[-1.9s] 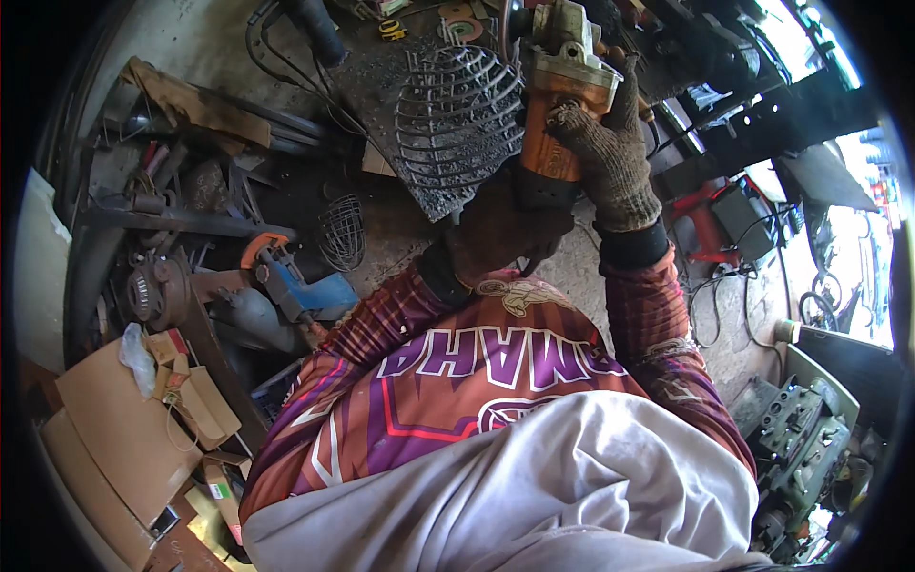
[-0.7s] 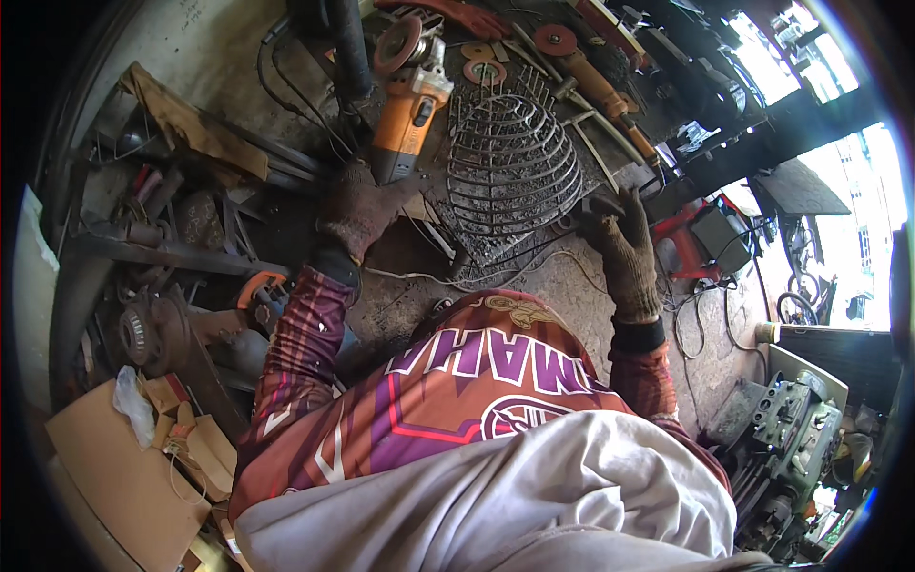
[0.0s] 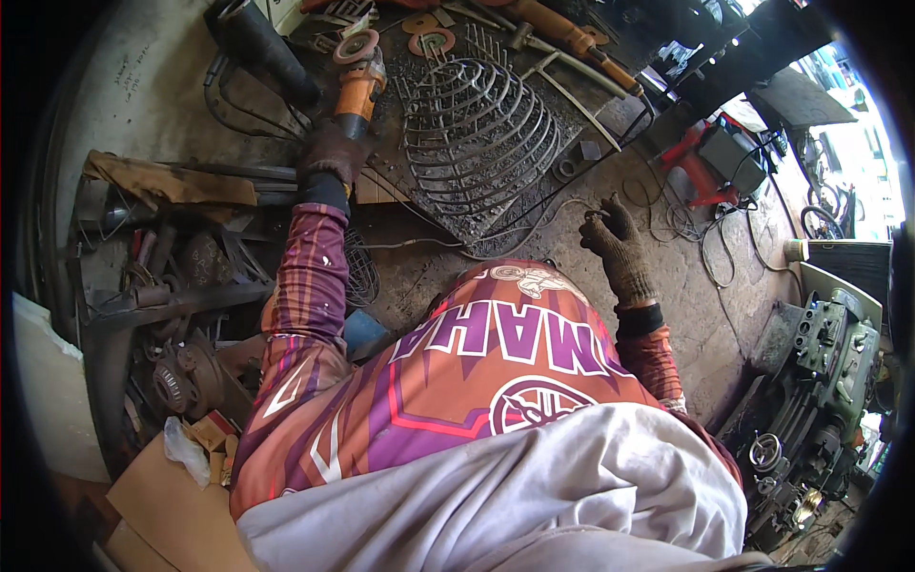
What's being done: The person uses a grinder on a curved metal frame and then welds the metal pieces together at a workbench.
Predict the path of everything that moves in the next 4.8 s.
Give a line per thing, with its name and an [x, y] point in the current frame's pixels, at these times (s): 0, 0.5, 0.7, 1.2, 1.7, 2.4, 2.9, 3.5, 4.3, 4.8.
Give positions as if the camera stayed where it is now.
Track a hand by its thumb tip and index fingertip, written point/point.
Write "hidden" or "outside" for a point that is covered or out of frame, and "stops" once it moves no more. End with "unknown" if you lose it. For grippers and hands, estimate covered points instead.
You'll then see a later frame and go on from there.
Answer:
orange angle grinder: [357, 92] [334, 107] [299, 131] [308, 132] [344, 96] [341, 115] stops
curved metal wire frame: [479, 137] [479, 137] [479, 137] [479, 137] [479, 137] [505, 195] [503, 220] [512, 229] [563, 178] [581, 190]
welding electrode holder with cable: hidden hidden hidden hidden hidden [723, 67] [699, 122] [644, 150] [653, 68] [600, 62]
left hand: [372, 136]/[333, 135] [348, 159]/[323, 144] [303, 187]/[290, 172] [321, 153]/[290, 156] [396, 86]/[372, 111] [475, 165]/[455, 189] [450, 232]/[442, 236] [429, 260]/[415, 250] [522, 202]/[507, 187] [574, 138]/[569, 150]
right hand: [592, 219]/[596, 202] [590, 164]/[593, 148] [659, 102]/[654, 101] [660, 51]/[672, 60] [694, 49]/[692, 56] [716, 90]/[707, 88] [689, 158]/[687, 132] [640, 186]/[620, 154] [650, 108]/[625, 96] [616, 110]/[595, 91]

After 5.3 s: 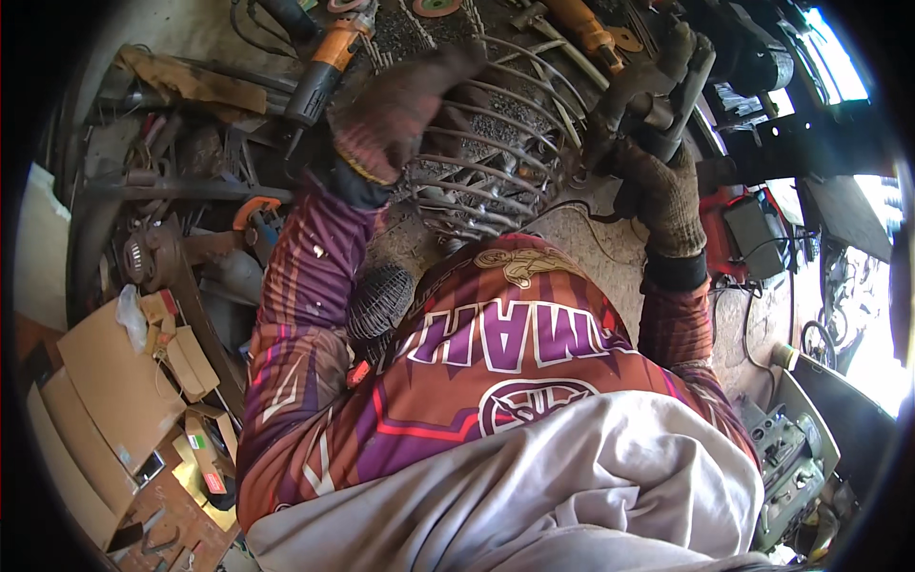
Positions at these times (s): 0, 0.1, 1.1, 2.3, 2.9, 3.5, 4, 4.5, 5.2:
curved metal wire frame: [489, 140] [494, 138] [472, 86] [482, 88] [433, 45] [415, 124] [461, 120] [481, 111] [466, 137]
welding electrode holder with cable: [656, 109] [660, 119] [631, 111] [603, 121] [655, 109] [631, 143] [609, 168] [612, 179] [607, 186]
left hand: [464, 50]/[471, 71] [464, 47]/[475, 73] [412, 71]/[415, 55] [473, 10]/[499, 0] outside [331, 123]/[320, 86] [455, 130]/[432, 95] [481, 107]/[469, 78] [417, 133]/[447, 89]
right hand: [628, 142]/[626, 119] [634, 155]/[632, 134] [619, 149]/[599, 128] [598, 157]/[579, 124] [645, 150]/[616, 111] [626, 176]/[609, 152] [608, 198]/[595, 168] [616, 212]/[606, 168] [603, 219]/[610, 171]

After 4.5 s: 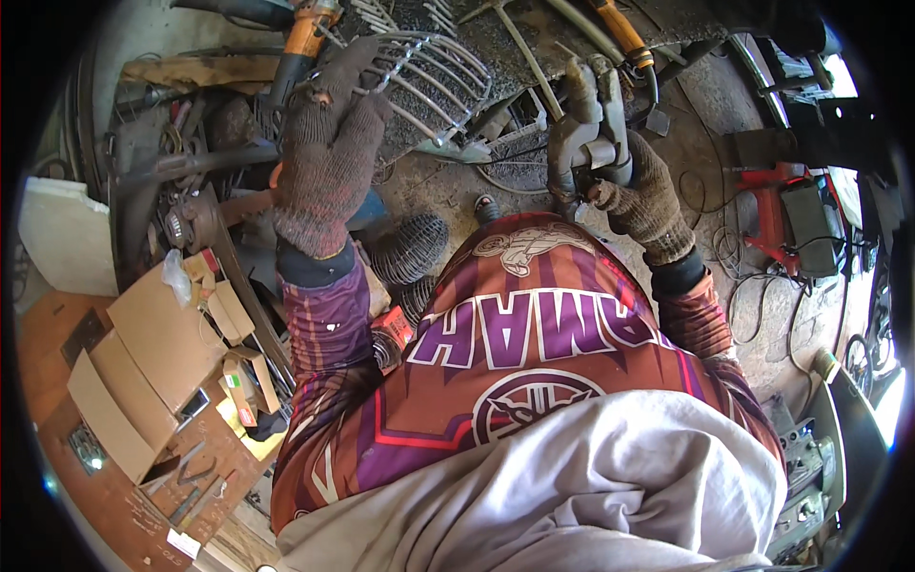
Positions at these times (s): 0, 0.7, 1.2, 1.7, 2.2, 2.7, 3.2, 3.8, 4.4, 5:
curved metal wire frame: [422, 83] [418, 107] [456, 108] [464, 110] [460, 113] [436, 113] [443, 119] [411, 96] [384, 102] [390, 93]
welding electrode holder with cable: [593, 146] [596, 153] [591, 163] [597, 167] [594, 173] [601, 168] [586, 159] [586, 164] [573, 175] [572, 160]
left hand: [382, 95]/[374, 63] [350, 122]/[362, 76] [397, 126]/[406, 86] [417, 140]/[422, 89] [424, 147]/[418, 87] [405, 147]/[383, 91] [426, 167]/[408, 111] [347, 116]/[343, 81] [321, 118]/[319, 83] [325, 87]/[332, 54]
right hand: [589, 189]/[594, 132] [584, 193]/[605, 134] [577, 191]/[592, 149] [585, 193]/[597, 152] [583, 203]/[595, 159] [592, 198]/[603, 156] [578, 187]/[587, 144] [576, 192]/[586, 145] [567, 206]/[572, 152] [561, 194]/[569, 135]

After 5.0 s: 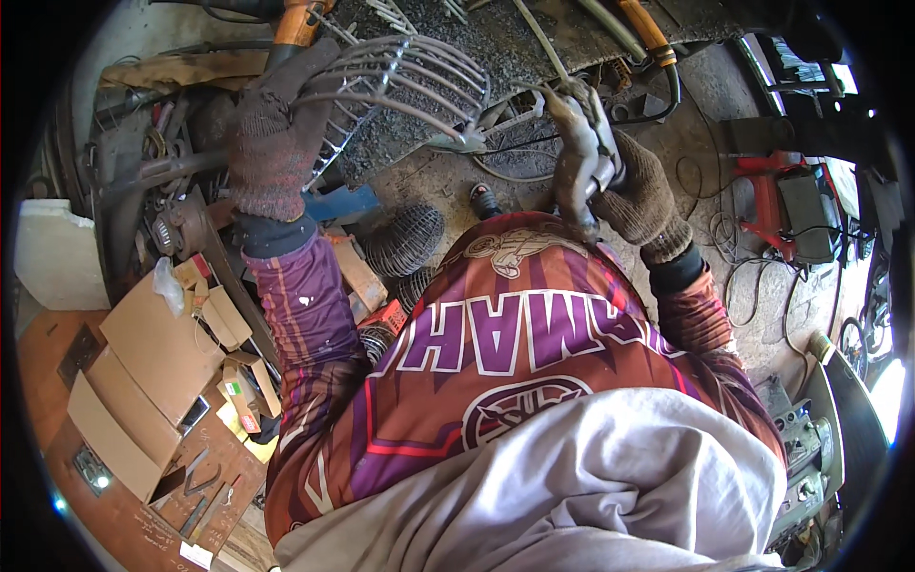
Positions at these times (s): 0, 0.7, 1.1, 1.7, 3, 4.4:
curved metal wire frame: [395, 89] [358, 99] [374, 95] [371, 97] [373, 87] [386, 109]
welding electrode holder with cable: [588, 160] [558, 130] [551, 124] [535, 122] [533, 128] [579, 182]
left hand: [322, 83]/[328, 47] [290, 117]/[289, 84] [302, 100]/[308, 64] [312, 92]/[317, 60] [305, 89]/[310, 54] [303, 107]/[313, 67]
right hand: [577, 196]/[583, 134] [559, 159]/[571, 129] [552, 154]/[559, 128] [536, 152]/[550, 126] [555, 172]/[567, 133] [579, 234]/[577, 190]

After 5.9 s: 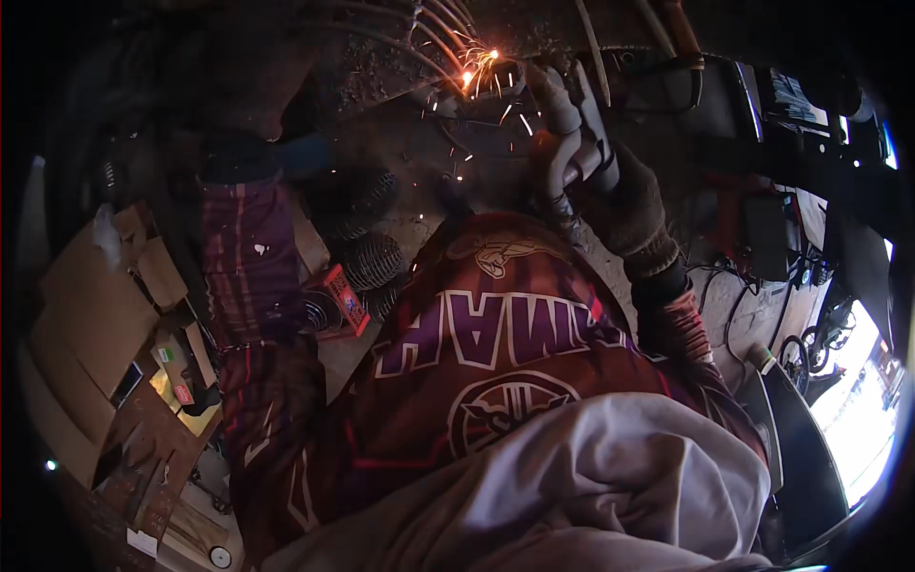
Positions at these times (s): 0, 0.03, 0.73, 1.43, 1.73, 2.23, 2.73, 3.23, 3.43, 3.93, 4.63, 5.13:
welding electrode holder with cable: [576, 147] [575, 148] [558, 157] [566, 151] [575, 149] [555, 158] [552, 158] [575, 152] [584, 149] [559, 158] [556, 157] [569, 159]
left hand: outside outside outside [317, 7]/outside outside [317, 12]/outside [319, 4]/outside [325, 4]/outside [325, 2]/outside outside stops
right hand: [572, 187]/[574, 153] [571, 187]/[575, 152] [561, 200]/[567, 153] [563, 204]/[565, 172] [567, 197]/[568, 155] [557, 205]/[566, 163] [556, 203]/[566, 170] [569, 201]/[565, 174] [576, 196]/[576, 156] [561, 203]/[567, 164] [568, 196]/[558, 166] [578, 192]/[570, 155]

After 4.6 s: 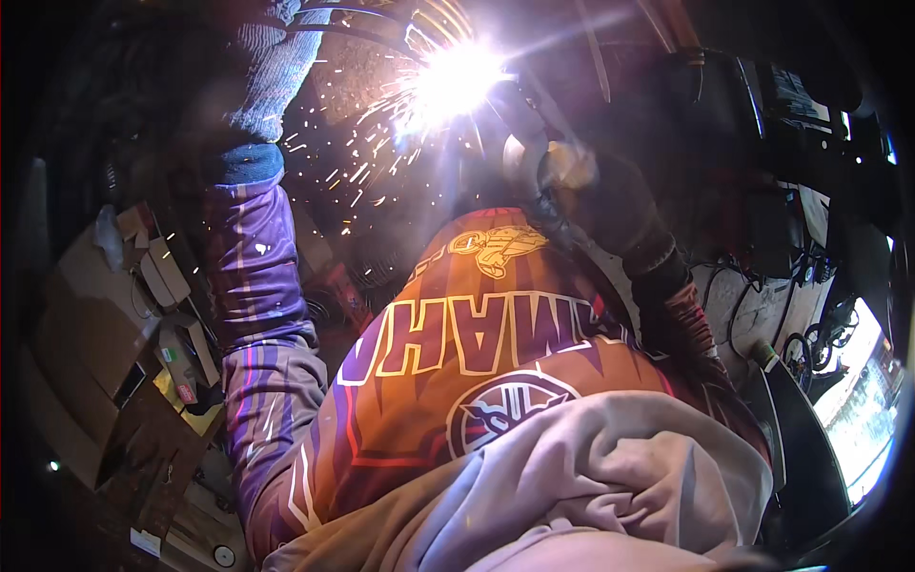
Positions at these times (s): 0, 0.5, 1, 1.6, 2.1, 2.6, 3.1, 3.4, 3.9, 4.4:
curved metal wire frame: [396, 29] [405, 31] [398, 32] [395, 43] [392, 51] [343, 41] [344, 45] [344, 48] [342, 51] [362, 59]
welding electrode holder with cable: [548, 149] [559, 150] [545, 150] [550, 158] [553, 164] [502, 145] [502, 150] [500, 156] [498, 164] [529, 144]
left hand: outside [320, 3]/outside [315, 0]/outside [319, 4]/outside [296, 22]/outside [259, 29]/outside [272, 33]/outside [274, 36]/[281, 2] [280, 39]/[288, 5] [285, 41]/[294, 5]
right hand: [561, 187]/[550, 157] [569, 182]/[561, 146] [552, 195]/[553, 156] [560, 196]/[552, 161] [557, 198]/[555, 157] [523, 191]/[513, 151] [522, 197]/[512, 157] [533, 186]/[515, 166] [524, 190]/[510, 163] [542, 188]/[524, 153]

